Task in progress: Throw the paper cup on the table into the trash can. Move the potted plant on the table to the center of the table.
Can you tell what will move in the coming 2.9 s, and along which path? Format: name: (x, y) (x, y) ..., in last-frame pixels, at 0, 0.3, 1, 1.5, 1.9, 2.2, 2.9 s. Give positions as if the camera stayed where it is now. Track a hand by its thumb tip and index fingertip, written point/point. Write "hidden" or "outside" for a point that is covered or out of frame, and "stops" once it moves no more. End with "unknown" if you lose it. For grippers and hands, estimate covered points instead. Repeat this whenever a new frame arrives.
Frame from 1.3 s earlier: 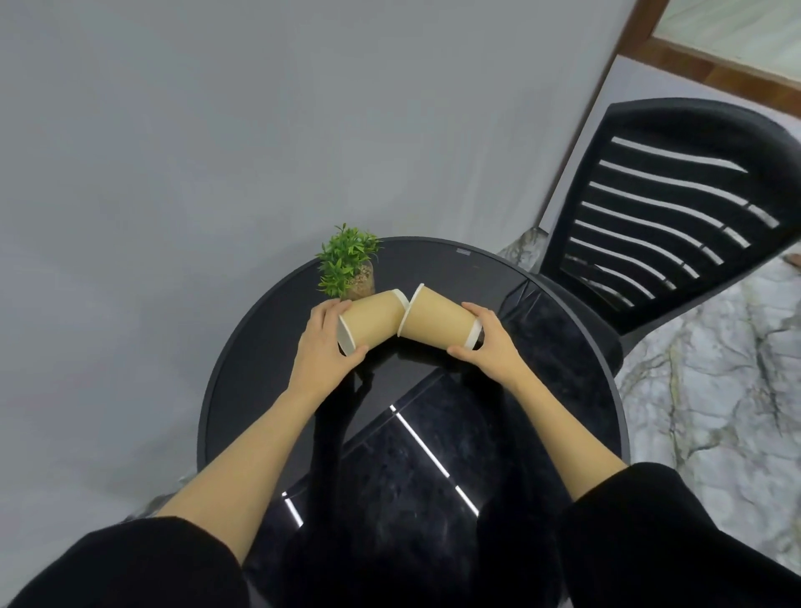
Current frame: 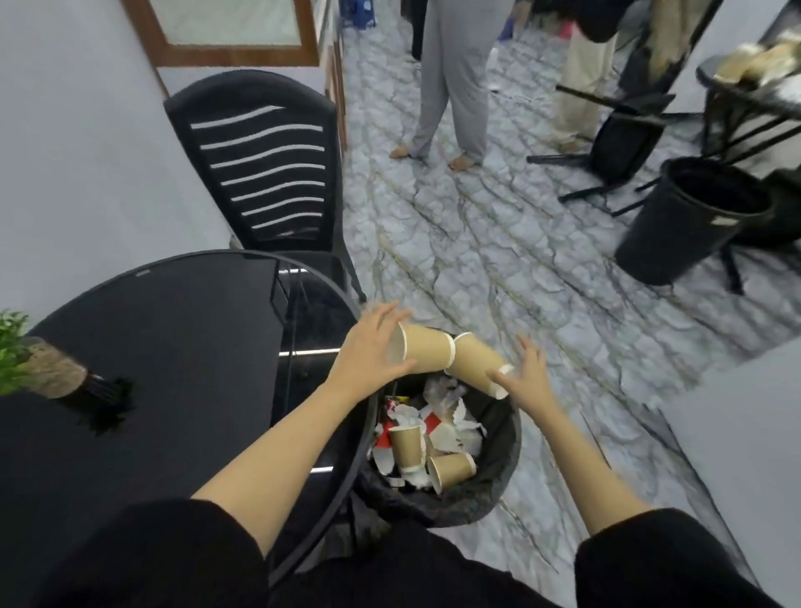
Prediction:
brown paper cup: (423, 347) (404, 464) (404, 464) (404, 464) hidden hidden hidden
brown paper cup: (479, 365) (465, 446) (465, 446) (465, 446) (465, 446) hidden hidden
small green potted plant: (31, 361) (31, 361) (31, 361) (31, 361) (31, 361) (31, 361) (91, 350)
left hand: (415, 362)/(408, 310) (397, 359)/(388, 312) (201, 431)/(169, 403) (158, 470)/(116, 461) (157, 473)/(120, 462) (151, 471)/(125, 461) (149, 471)/(123, 462)
right hand: (484, 372)/(515, 337) (469, 364)/(487, 334) (290, 358)/(283, 321) (216, 391)/(197, 357) (139, 388)/(121, 352) (77, 391)/(63, 338) (99, 397)/(97, 355)

